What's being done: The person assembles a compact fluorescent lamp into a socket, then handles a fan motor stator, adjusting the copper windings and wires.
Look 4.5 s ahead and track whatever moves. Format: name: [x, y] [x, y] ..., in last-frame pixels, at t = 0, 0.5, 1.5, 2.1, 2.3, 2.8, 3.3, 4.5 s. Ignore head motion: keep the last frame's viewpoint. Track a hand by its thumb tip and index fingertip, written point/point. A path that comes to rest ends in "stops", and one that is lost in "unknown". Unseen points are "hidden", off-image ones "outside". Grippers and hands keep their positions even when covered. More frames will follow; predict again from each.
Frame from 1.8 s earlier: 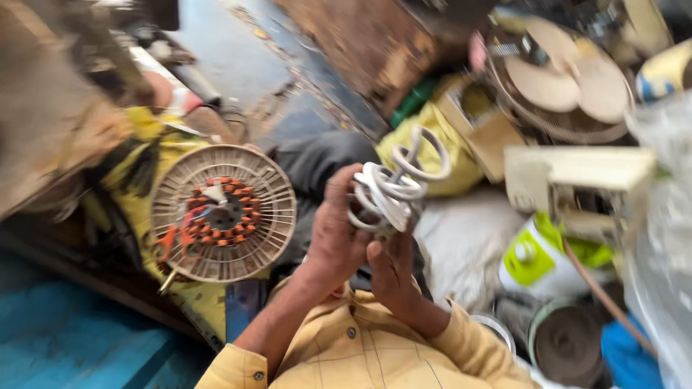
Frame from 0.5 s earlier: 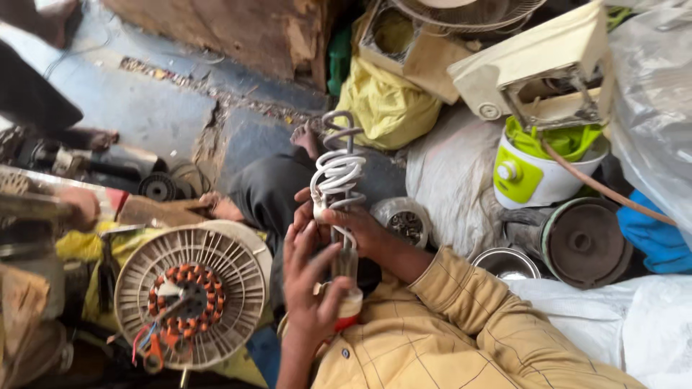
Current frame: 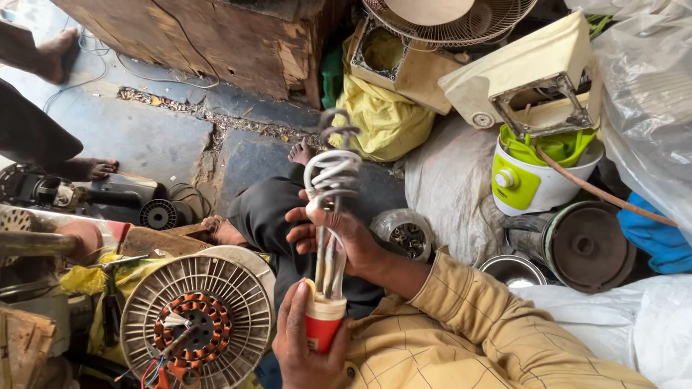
immersion heater coil with red handle and wrapped white cord: [330, 221] [392, 177] outside hidden hidden hidden hidden hidden
left hand: [349, 321]/[303, 285] [313, 293]/[304, 252] [302, 257]/[309, 235] [271, 277]/[282, 248] [269, 281]/[263, 250] [178, 384]/outside [257, 330]/[164, 348] [247, 322]/[152, 349]
right hand: [323, 217]/[303, 198] [382, 170]/[372, 159] [328, 170]/[342, 128] [268, 236]/[260, 171] [286, 278]/[253, 190] [269, 296]/[243, 279] [256, 291]/[235, 274] [232, 315]/[213, 323]

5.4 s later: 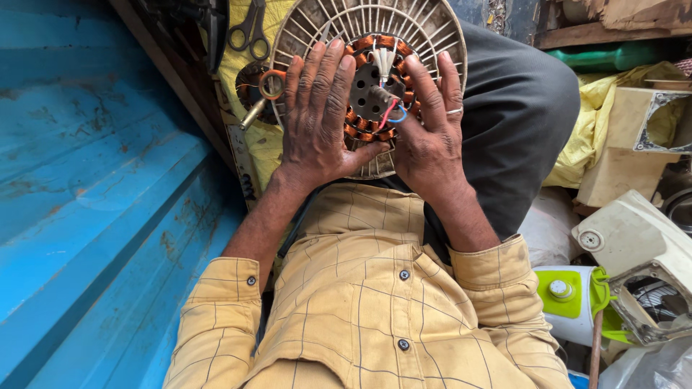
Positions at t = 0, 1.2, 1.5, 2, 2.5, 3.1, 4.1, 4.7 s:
left hand: [395, 147]/[346, 61] [386, 148]/[330, 63] [360, 153]/[321, 69] [363, 128]/[367, 109] [373, 142]/[366, 112] [364, 114]/[339, 68] [355, 112]/[341, 73] [352, 123]/[346, 101]
right hand: [399, 122]/[382, 108] [427, 107]/[440, 77] [397, 136]/[410, 97] [381, 138]/[375, 120] [384, 137]/[389, 111] [399, 120]/[429, 75] [418, 121]/[465, 78] [438, 115]/[513, 70]

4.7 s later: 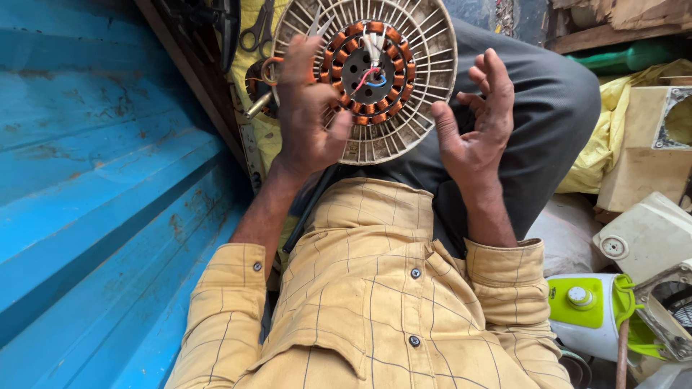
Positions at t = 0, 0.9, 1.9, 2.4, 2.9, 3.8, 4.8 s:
left hand: [344, 105]/[337, 82] [362, 116]/[357, 101] [377, 137]/[356, 85] [382, 125]/[337, 48] [376, 114]/[334, 46] [378, 126]/[333, 51] [321, 101]/[292, 44]
right hand: [428, 93]/[499, 41] [424, 103]/[526, 64] [406, 117]/[487, 59] [379, 129]/[395, 84] [362, 113]/[379, 65] [377, 107]/[411, 48] [392, 108]/[420, 64]

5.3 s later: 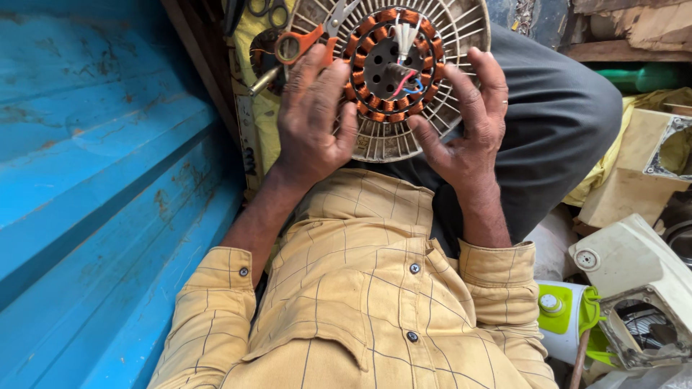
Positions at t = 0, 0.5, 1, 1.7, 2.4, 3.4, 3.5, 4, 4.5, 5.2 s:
left hand: [345, 105]/[338, 65] [344, 98]/[329, 54] [364, 111]/[369, 65] [345, 101]/[343, 62] [355, 131]/[349, 91] [423, 134]/outside [431, 133]/outside [434, 114]/outside [439, 115]/outside [426, 127]/outside
right hand: [401, 112]/[445, 58] [388, 120]/[434, 56] [383, 114]/[432, 46] [376, 117]/[431, 46] [399, 120]/[445, 69] [416, 103]/[450, 65] [417, 99]/[452, 61] [423, 75]/[438, 24] [408, 57]/outside [446, 83]/[487, 46]

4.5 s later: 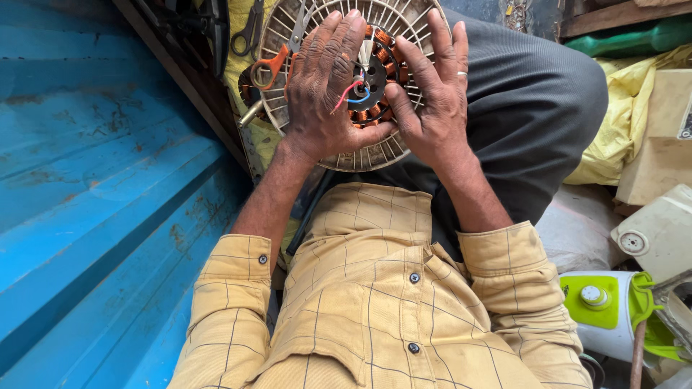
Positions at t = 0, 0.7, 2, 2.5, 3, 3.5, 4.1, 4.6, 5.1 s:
fan motor stator with copper windings and red and blue wires: [360, 75] [357, 79] [362, 90] stops
left hand: [414, 114]/[369, 2] [407, 128]/[364, 10] [417, 148]/outside [412, 146]/outside [394, 146]/[335, 22] [388, 145]/[327, 57] [388, 144]/[320, 52] [383, 147]/[325, 64] [384, 155]/[351, 100]
right hand: [369, 66]/[382, 7] [415, 83]/[448, 40] [396, 99]/[422, 51] [396, 105]/[423, 56] [400, 106]/[428, 56] [397, 106]/[429, 56] [364, 129]/[354, 99] [413, 97]/[438, 52] [419, 97]/[447, 54]

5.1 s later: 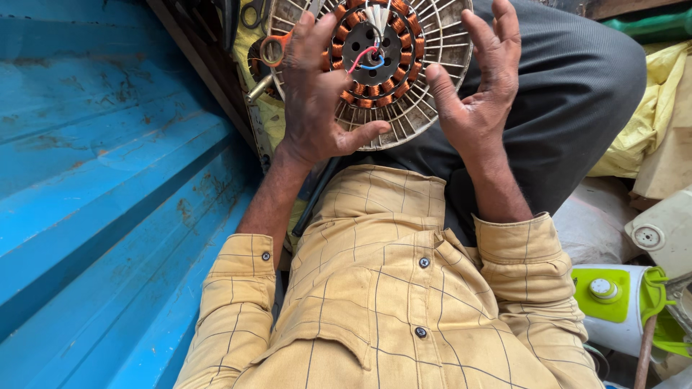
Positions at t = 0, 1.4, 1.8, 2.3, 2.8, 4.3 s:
left hand: [393, 126]/[361, 67] [393, 91]/[375, 49] [396, 91]/[378, 47] [399, 91]/[379, 45] stops
right hand: [432, 66]/[465, 18] [406, 77]/[427, 32] [397, 91]/[412, 42] [398, 88]/[412, 42] stops

